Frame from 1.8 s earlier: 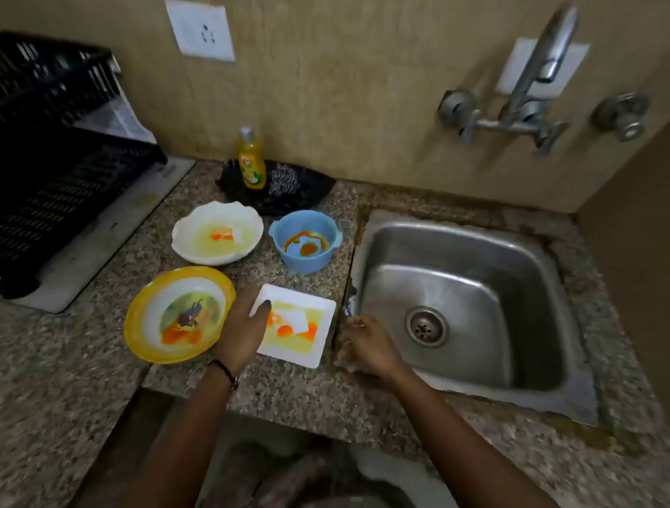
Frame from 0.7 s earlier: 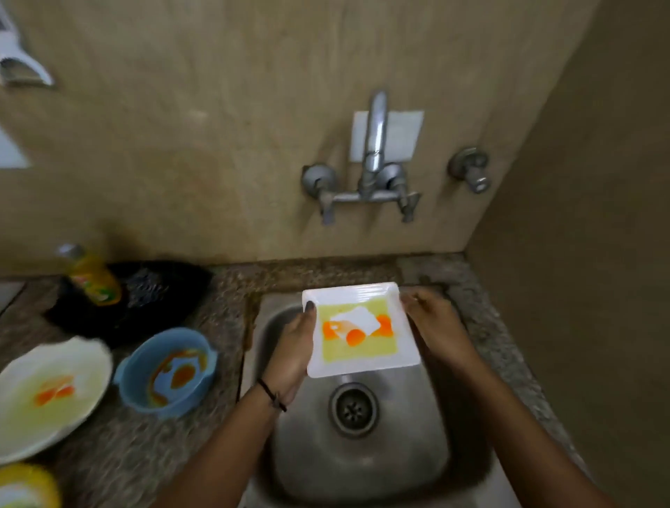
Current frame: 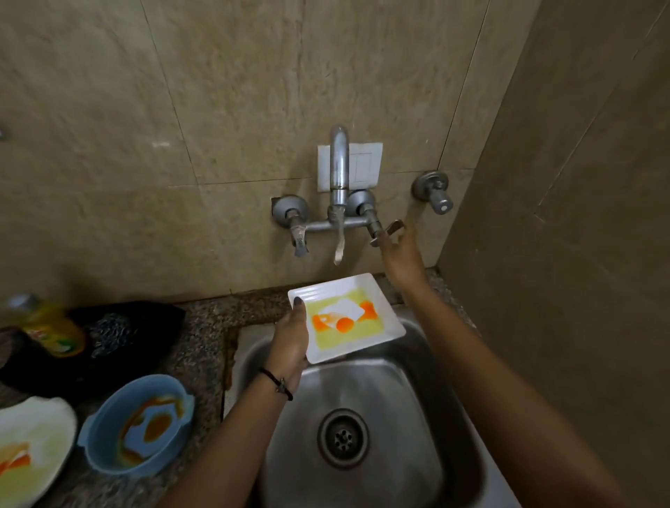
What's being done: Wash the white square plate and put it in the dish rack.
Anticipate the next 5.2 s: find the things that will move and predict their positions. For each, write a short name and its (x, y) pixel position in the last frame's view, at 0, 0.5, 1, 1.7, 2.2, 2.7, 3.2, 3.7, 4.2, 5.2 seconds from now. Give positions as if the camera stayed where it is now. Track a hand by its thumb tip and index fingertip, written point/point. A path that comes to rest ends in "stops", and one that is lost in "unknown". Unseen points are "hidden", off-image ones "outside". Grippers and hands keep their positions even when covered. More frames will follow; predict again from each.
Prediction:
white square plate: (345, 317) (352, 335) (347, 337) (343, 345) (343, 343) (323, 332) (335, 337) (347, 336) (345, 341) (325, 337)
left hand: (301, 299)/(321, 303) (310, 321)/(335, 328) (303, 326)/(330, 332) (301, 338)/(326, 342) (298, 335)/(324, 334) (289, 327)/(298, 320) (295, 323)/(319, 323) (302, 329)/(327, 333) (301, 331)/(327, 331) (280, 328)/(308, 328)
right hand: (380, 229)/(394, 220) (324, 351)/(320, 321) (319, 383)/(310, 350) (330, 364)/(326, 343) (323, 350)/(318, 313) (339, 361)/(341, 329) (335, 327)/(348, 290) (305, 359)/(302, 321) (320, 358)/(314, 324) (336, 386)/(323, 359)

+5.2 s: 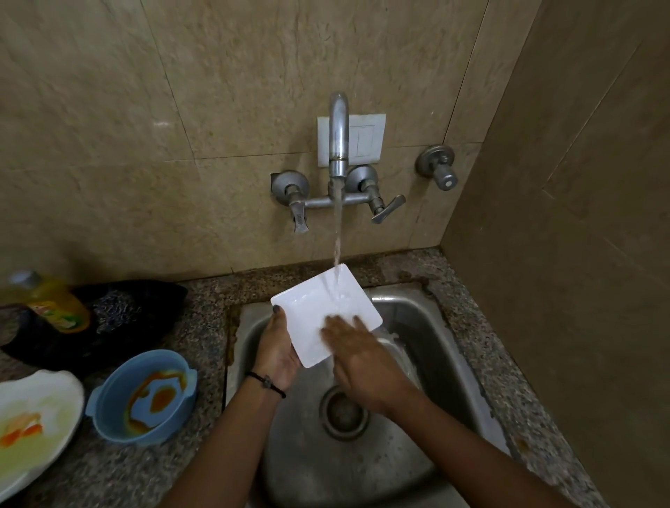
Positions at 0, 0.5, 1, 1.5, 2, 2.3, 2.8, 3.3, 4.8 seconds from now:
white square plate: (326, 314) (339, 323) (326, 315) (342, 305) (339, 296) (348, 301) (346, 299) (344, 326) (331, 313)
left hand: (280, 305)/(308, 305) (297, 310)/(319, 308) (264, 305)/(295, 319) (309, 287)/(327, 283) (308, 293)/(329, 288) (319, 298)/(336, 293) (317, 299)/(328, 287) (321, 330)/(330, 311) (316, 318)/(323, 302)
right hand: (336, 361)/(323, 335) (317, 316)/(322, 279) (366, 306)/(358, 294) (385, 304)/(369, 289) (333, 299)/(334, 278) (327, 297)/(325, 275) (323, 303)/(312, 280) (336, 280)/(331, 284) (311, 305)/(297, 286)

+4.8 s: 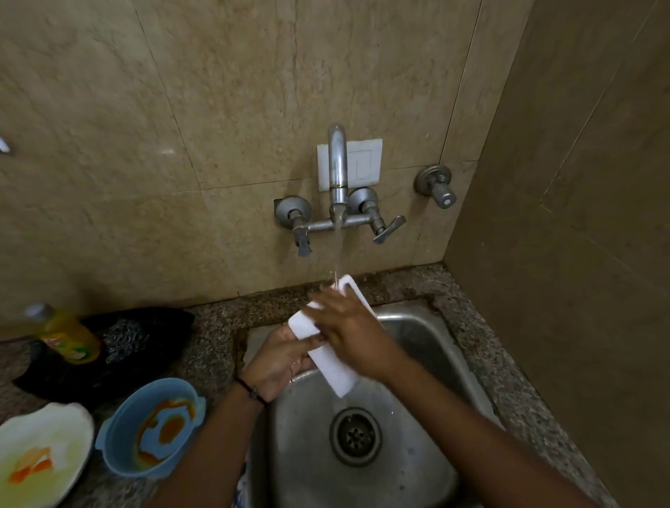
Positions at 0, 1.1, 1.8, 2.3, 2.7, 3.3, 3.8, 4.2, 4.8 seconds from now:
white square plate: (337, 335) (342, 333) (340, 341) (354, 330) (356, 331) (324, 323) (335, 336) (340, 333) (344, 355)
left hand: (323, 341)/(329, 324) (309, 338)/(322, 327) (301, 331)/(325, 327) (303, 316)/(340, 321) (316, 317)/(339, 315) (304, 330)/(315, 326) (322, 356)/(317, 341) (328, 353)/(325, 335) (328, 380)/(325, 361)
right hand: (317, 328)/(303, 309) (321, 362)/(320, 340) (334, 299)/(348, 287) (365, 356)/(351, 348) (338, 328)/(345, 289) (338, 347)/(339, 355) (378, 237)/(390, 232) (379, 231)/(381, 223) (371, 314)/(367, 333)

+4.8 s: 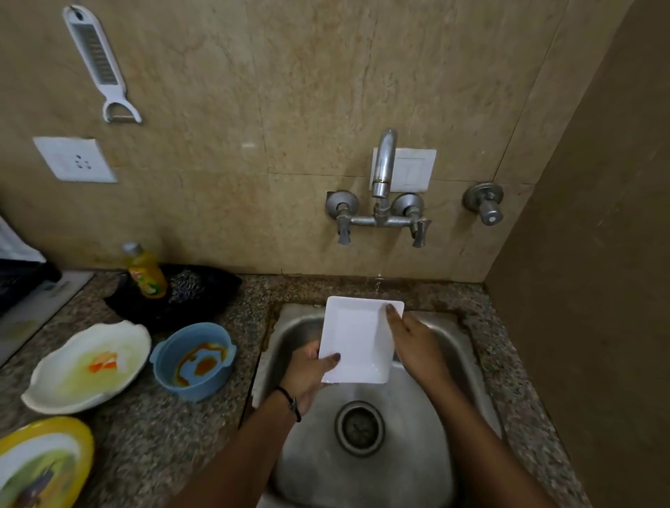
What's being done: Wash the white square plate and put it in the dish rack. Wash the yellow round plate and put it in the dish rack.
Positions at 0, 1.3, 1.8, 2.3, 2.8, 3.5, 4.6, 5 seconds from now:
white square plate: (360, 339) outside outside outside outside outside hidden hidden
yellow-rimmed round plate: (37, 471) (37, 471) (37, 471) (37, 471) (37, 471) (51, 483) (372, 378) (370, 330)
left hand: (341, 356)/(342, 340) outside outside outside outside outside (311, 360)/(343, 367) (320, 316)/(353, 322)
right hand: (391, 305)/(385, 323) outside outside outside outside (65, 494)/(88, 477) (439, 375)/(427, 372) (417, 258)/(432, 232)

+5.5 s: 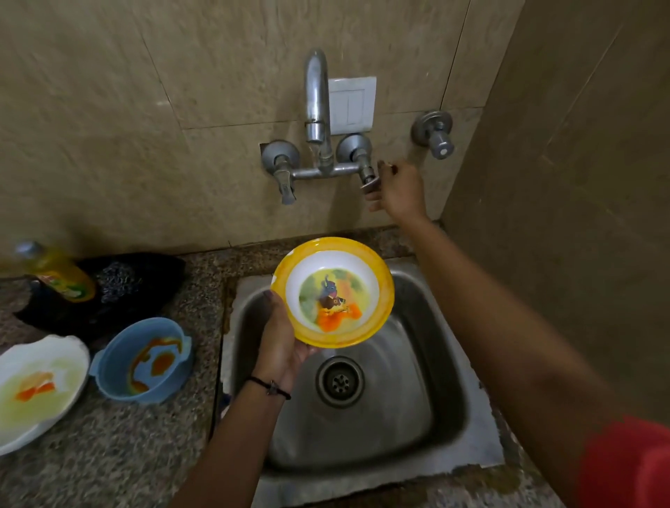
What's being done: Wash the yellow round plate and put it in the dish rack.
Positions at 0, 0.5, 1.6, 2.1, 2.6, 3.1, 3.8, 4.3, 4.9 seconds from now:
yellow-rimmed round plate: (333, 292) (356, 292) (334, 297) (311, 300) (309, 306) (329, 309) (322, 309) (317, 319) (307, 318)
left hand: (273, 287)/(311, 288) (298, 286)/(337, 287) (282, 282)/(307, 297) (260, 289)/(289, 296) (259, 291)/(288, 299) (277, 290)/(305, 305) (269, 299)/(297, 308) (282, 297)/(294, 307) (276, 294)/(291, 309)
right hand: (381, 163)/(377, 172) (312, 288)/(315, 254) (306, 314)/(306, 279) (340, 355)/(314, 333) (336, 330)/(336, 331) (298, 314)/(291, 285) (301, 340)/(299, 335) (331, 360)/(319, 361) (318, 321)/(310, 293)

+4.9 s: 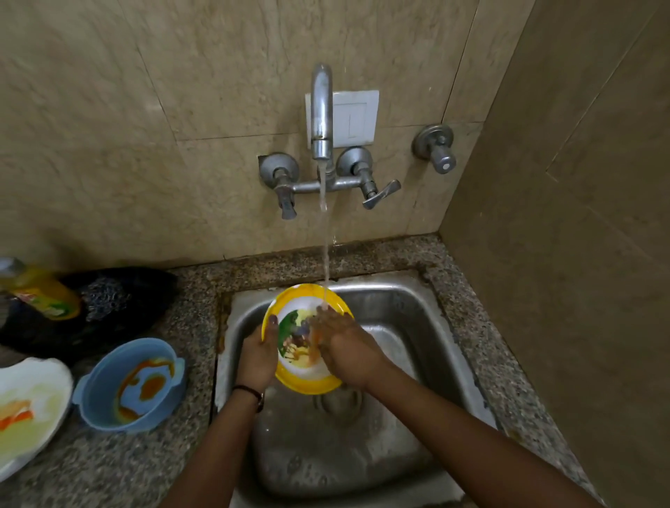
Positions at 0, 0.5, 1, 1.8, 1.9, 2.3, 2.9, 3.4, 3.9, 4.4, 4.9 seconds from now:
yellow-rimmed round plate: (309, 338) (337, 320) (323, 315) (319, 326) (318, 328) (328, 328) (328, 322) (334, 310) (325, 297) (319, 297) (312, 318)
left hand: (275, 313)/(291, 328) (285, 304)/(308, 316) (266, 303)/(300, 309) (265, 299)/(295, 318) (267, 301)/(294, 322) (272, 304)/(298, 318) (291, 323)/(308, 327) (294, 286)/(310, 291) (295, 286)/(307, 284) (306, 305)/(307, 291) (266, 272)/(314, 286)
right hand: (319, 339)/(310, 310) (306, 318)/(311, 278) (316, 359)/(295, 341) (328, 373)/(307, 358) (354, 356)/(336, 348) (313, 362)/(303, 357) (328, 389)/(318, 378) (348, 270)/(347, 259) (316, 281)/(321, 262) (330, 248)/(331, 277) (293, 329)/(289, 291)

